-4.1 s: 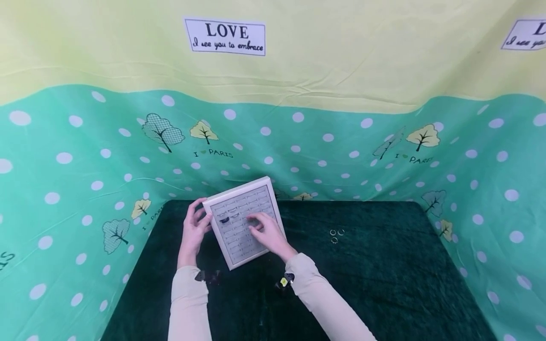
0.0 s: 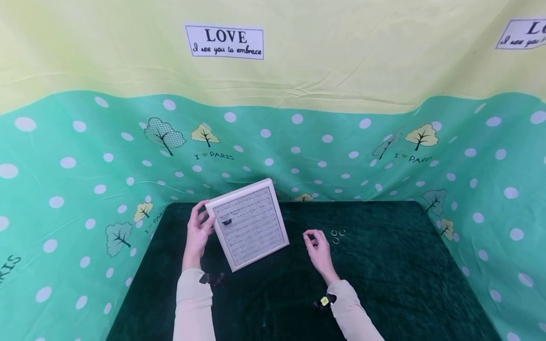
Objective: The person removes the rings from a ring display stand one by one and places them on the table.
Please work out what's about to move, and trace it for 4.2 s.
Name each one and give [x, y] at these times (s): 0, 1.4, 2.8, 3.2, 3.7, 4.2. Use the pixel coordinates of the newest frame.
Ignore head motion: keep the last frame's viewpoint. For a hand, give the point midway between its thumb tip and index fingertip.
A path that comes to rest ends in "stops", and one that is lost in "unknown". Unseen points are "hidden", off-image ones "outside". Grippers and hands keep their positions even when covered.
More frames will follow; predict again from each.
thin silver ring: [304, 233] [341, 243] stops
right hand: [302, 236] [340, 245] [343, 242] [344, 242] [336, 239] [317, 239]

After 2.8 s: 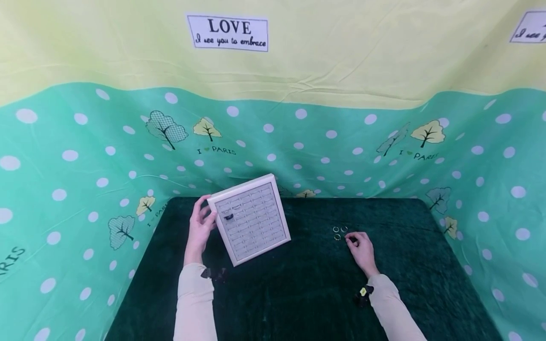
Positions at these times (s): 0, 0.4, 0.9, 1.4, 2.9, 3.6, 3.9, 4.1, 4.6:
right hand: [345, 240] [346, 239] [338, 236] [319, 236] [252, 218] [233, 212] stops

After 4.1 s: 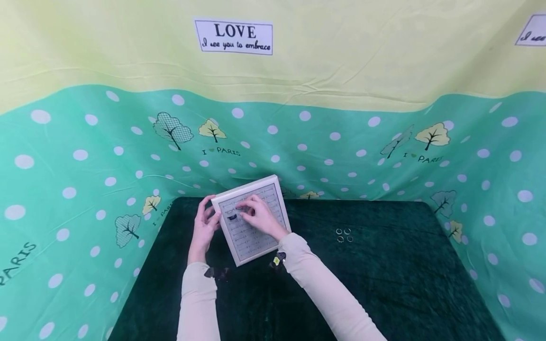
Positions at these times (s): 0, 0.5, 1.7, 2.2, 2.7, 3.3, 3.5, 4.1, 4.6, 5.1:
silver band ring: [241, 208] [240, 210] [259, 216] [270, 221] [291, 224] [311, 227] [316, 228] [336, 234] [348, 237] [353, 237]
right hand: [234, 212] [236, 210] [254, 219] [267, 223] [290, 227] [310, 229] [316, 230] [336, 236] [347, 239] [355, 240]

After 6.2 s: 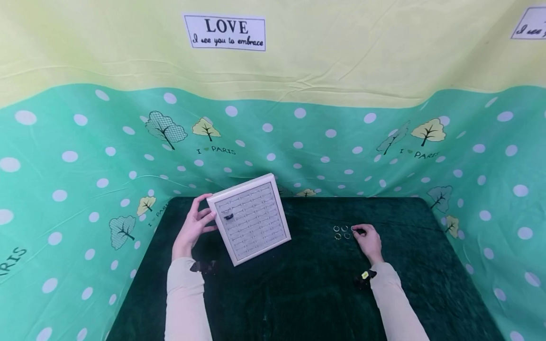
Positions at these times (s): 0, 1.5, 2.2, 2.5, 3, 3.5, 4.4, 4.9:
right hand: [353, 231] [332, 229] [303, 228] [292, 225] [277, 222] [259, 222] [233, 221] [225, 220]

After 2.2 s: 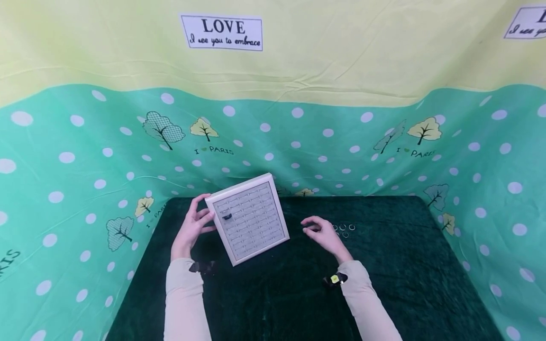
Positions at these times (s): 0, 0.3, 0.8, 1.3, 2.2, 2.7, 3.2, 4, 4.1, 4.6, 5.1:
wide black ring: [227, 216] [227, 216] [227, 216] [227, 216] [227, 216] [227, 217] [228, 219] [232, 223] [233, 225] [244, 227] [262, 234]
right hand: [301, 227] [290, 225] [276, 221] [257, 222] [231, 221] [224, 220] [224, 222] [229, 228] [230, 229] [241, 230] [259, 238]

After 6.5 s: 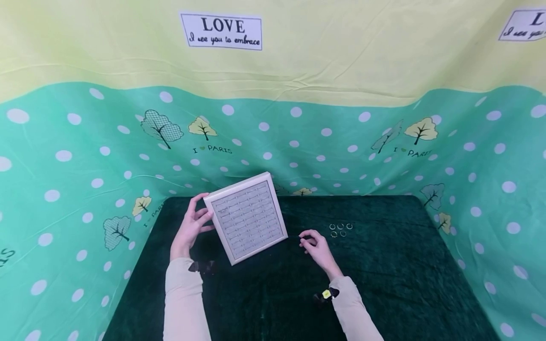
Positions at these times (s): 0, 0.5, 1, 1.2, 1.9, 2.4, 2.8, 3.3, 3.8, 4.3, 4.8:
wide black ring: [301, 240] [317, 244] [333, 241] [341, 239] [351, 234] stops
right hand: [299, 240] [314, 245] [331, 242] [339, 240] [350, 235] [351, 238] [353, 237] [329, 242] [306, 243] [289, 233] [263, 225]

